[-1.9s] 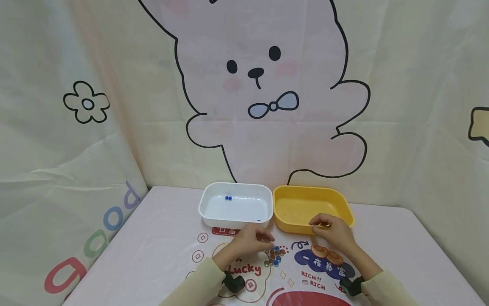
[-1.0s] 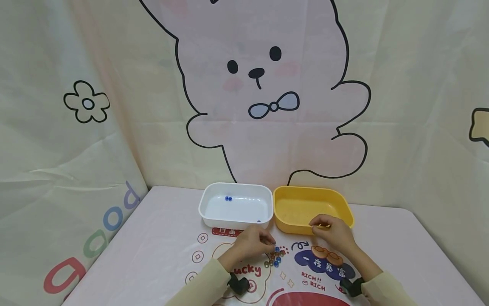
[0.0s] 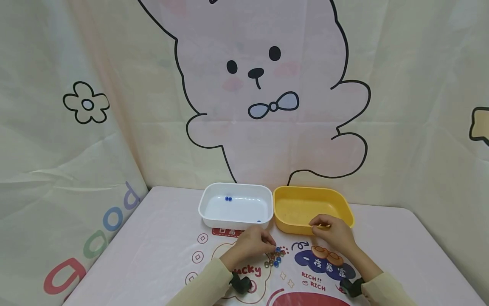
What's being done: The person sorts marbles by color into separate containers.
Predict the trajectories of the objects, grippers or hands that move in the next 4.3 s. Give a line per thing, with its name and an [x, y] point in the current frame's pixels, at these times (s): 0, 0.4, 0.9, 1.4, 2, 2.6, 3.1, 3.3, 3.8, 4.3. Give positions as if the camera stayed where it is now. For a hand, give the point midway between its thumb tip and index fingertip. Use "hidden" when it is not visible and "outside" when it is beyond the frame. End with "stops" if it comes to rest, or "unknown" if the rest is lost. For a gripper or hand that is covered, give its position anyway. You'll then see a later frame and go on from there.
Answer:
blue glass marble: hidden hidden hidden hidden [273, 244] [267, 227] [258, 213] [255, 211] [251, 205] [248, 202]
left hand: [280, 250] [279, 251] [280, 250] [280, 251] [278, 248] [270, 230] [262, 216] [258, 213] [254, 208] [251, 204]

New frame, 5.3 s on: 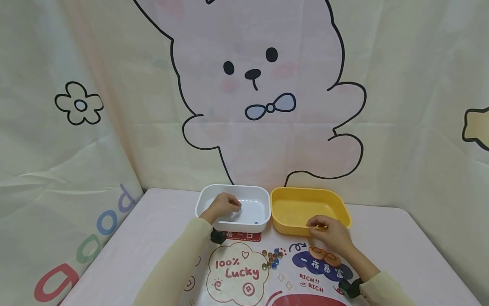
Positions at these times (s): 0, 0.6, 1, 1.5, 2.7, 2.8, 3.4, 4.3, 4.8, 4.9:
blue glass marble: hidden hidden [239, 210] [250, 219] stops
left hand: [243, 210] [242, 212] [243, 210] [241, 208] [253, 217] [255, 219] [271, 240] [283, 252] stops

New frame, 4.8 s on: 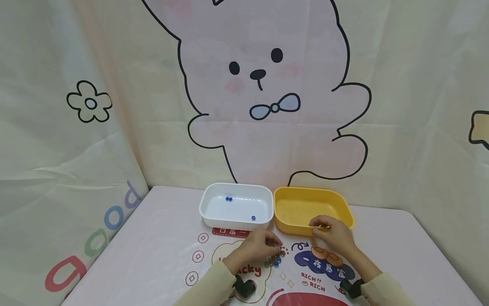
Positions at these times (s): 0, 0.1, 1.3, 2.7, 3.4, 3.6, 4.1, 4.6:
blue glass marble: [280, 249] [280, 249] [281, 249] [280, 245] [272, 241] [268, 237] [259, 222] [251, 209]
left hand: [286, 251] [286, 251] [285, 253] [285, 248] [276, 242] [273, 239] [263, 224] [255, 211]

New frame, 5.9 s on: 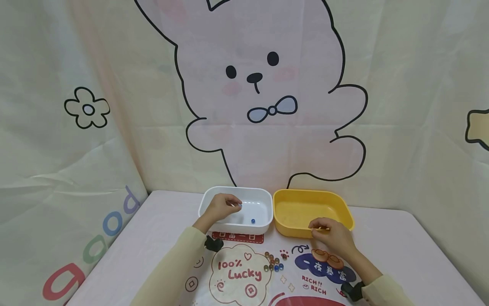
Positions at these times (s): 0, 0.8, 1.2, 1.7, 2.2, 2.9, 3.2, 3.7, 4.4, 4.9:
blue glass marble: [241, 205] [241, 203] [241, 204] [240, 208] [254, 223] stops
left hand: [245, 207] [245, 208] [244, 211] [243, 213] [244, 212] [243, 206] [246, 207] [252, 214] [266, 242] [276, 260]

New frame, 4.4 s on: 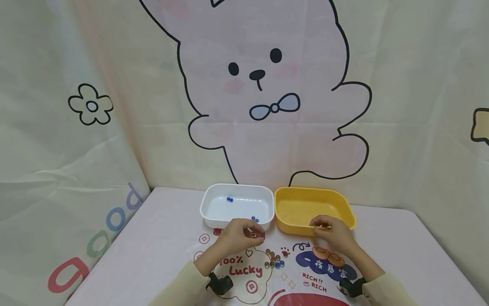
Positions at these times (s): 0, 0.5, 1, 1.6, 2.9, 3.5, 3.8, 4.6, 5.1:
blue glass marble: [277, 265] [277, 265] [277, 265] [278, 264] [279, 264] [278, 260] [276, 255] [267, 235] [258, 219]
left hand: [268, 239] [277, 258] [281, 267] [283, 269] [282, 268] [281, 264] [280, 258] [272, 238] [262, 221]

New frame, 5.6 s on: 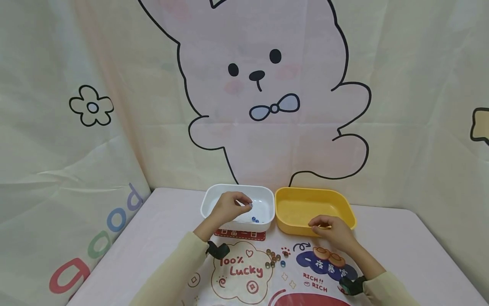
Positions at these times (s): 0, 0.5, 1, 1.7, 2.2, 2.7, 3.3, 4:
blue glass marble: [251, 205] [248, 204] [244, 206] [241, 208] [240, 208] [241, 209] [250, 211] [250, 211]
left hand: [254, 207] [252, 207] [248, 208] [244, 210] [244, 212] [245, 211] stops

